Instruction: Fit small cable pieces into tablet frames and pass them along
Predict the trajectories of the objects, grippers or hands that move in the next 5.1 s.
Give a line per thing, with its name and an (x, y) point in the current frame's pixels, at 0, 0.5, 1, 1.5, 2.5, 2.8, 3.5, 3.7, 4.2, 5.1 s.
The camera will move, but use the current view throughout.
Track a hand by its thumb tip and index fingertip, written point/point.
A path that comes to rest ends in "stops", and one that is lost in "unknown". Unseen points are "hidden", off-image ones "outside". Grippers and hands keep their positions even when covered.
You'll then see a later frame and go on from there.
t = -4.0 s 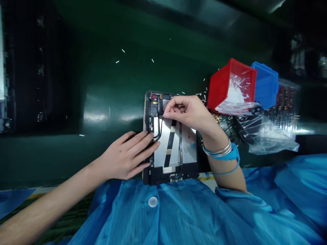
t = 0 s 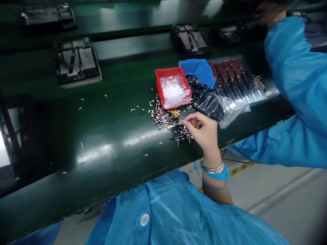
open black tablet frame: hidden (128, 156) (133, 155) (133, 155) (133, 155) (133, 155) (133, 155) (133, 155) (130, 154) (137, 150)
thin black cable piece: (180, 122) (157, 129) (136, 130) (134, 127) (126, 127) (113, 136) (105, 149) (102, 152) (90, 159) (110, 152)
right hand: (185, 121)/(184, 123) (165, 126)/(162, 130) (146, 129)/(139, 129) (156, 107)/(150, 108) (146, 114)/(138, 111) (125, 134)/(123, 138) (113, 143)/(112, 147) (107, 145)/(106, 149) (90, 156)/(101, 154) (113, 145)/(116, 144)

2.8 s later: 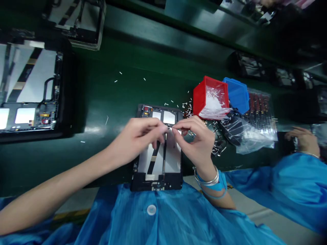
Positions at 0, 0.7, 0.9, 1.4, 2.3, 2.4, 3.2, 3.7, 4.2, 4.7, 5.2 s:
thin black cable piece: (170, 127) (142, 135) (138, 137) (133, 141) (143, 139) (144, 139) (145, 138) (146, 134) (142, 138) (136, 147) (138, 143)
left hand: (164, 127)/(164, 137) (111, 131)/(106, 126) (112, 126)/(110, 129) (127, 145)/(128, 145) (130, 156)/(136, 148) (133, 158)/(138, 148) (138, 164)/(143, 147) (138, 164)/(144, 152) (126, 149)/(137, 135) (122, 153)/(129, 145) (127, 156)/(134, 147)
right hand: (173, 128)/(171, 132) (148, 131)/(146, 134) (140, 131)/(138, 134) (130, 138)/(139, 138) (146, 133)/(147, 132) (146, 131)/(148, 132) (148, 131)/(149, 133) (149, 131)/(149, 133) (152, 129)/(150, 129) (142, 145)/(146, 150) (148, 142)/(146, 145)

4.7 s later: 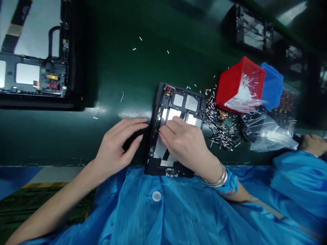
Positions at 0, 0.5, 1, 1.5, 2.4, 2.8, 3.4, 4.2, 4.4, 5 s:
thin black cable piece: (158, 131) (161, 127) (165, 126) (181, 121) (179, 118) (177, 118) (176, 116) (170, 120) stops
small black cable piece: hidden hidden hidden hidden (227, 124) (197, 122) (176, 116) (172, 111) stops
left hand: (142, 136)/(150, 128) (146, 139)/(154, 130) (159, 129)/(161, 122) (175, 124)/(172, 125) (175, 119)/(173, 125) (173, 117)/(172, 127) (173, 117)/(173, 124) (170, 117)/(169, 125) stops
right hand: (163, 130)/(164, 136) (169, 127)/(166, 130) (169, 127)/(167, 129) (228, 125)/(222, 124) (229, 123)/(227, 124) (204, 122)/(202, 124) (180, 119)/(175, 121) (179, 117)/(167, 118) (180, 116)/(168, 115) (171, 114)/(171, 115)

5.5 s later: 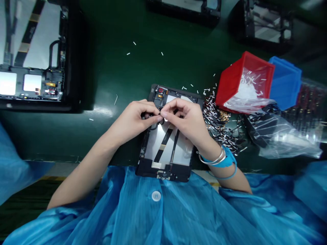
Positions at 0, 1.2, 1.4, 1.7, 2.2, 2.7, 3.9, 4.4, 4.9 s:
small black cable piece: (160, 113) (162, 118) (163, 116) (162, 114) (169, 120) (165, 112) (161, 113) stops
right hand: (160, 112)/(161, 115) (166, 118)/(164, 126) (169, 116)/(164, 121) (165, 117)/(162, 125) (169, 118)/(172, 119) (164, 112)/(166, 113) (163, 112)/(162, 114) (166, 115)/(157, 119) (170, 114)/(158, 114)

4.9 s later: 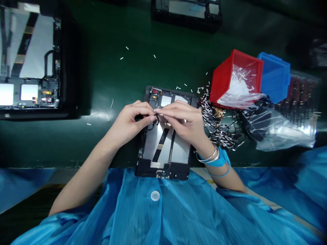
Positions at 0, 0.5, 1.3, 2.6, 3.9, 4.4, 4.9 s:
open black tablet frame: (166, 133) (166, 133) (165, 135) (166, 136) outside outside outside
open black tablet frame: (186, 10) (186, 10) (186, 10) (186, 10) (186, 10) (186, 10) outside
left hand: (157, 117)/(158, 124) (157, 116)/(158, 124) (138, 149)/(147, 131) (138, 159)/(138, 138) outside outside unknown
right hand: (164, 114)/(153, 115) (155, 113)/(156, 117) (164, 139)/(157, 139) (187, 153)/(189, 144) (186, 16)/outside unknown

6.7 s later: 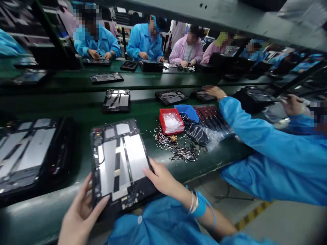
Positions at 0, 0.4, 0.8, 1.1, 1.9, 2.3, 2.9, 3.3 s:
open black tablet frame: (122, 165) (140, 171) (137, 172) (136, 170) (137, 173) (137, 164) stops
thin black cable piece: hidden hidden hidden hidden (186, 135) (163, 142) (154, 137) (153, 139)
right hand: (140, 166)/(136, 154) (179, 153)/(177, 157) (182, 146)/(180, 147) (181, 146)/(179, 147) (188, 136)/(189, 137) (164, 140)/(167, 141) (155, 137)/(152, 137) (166, 126)/(161, 125)

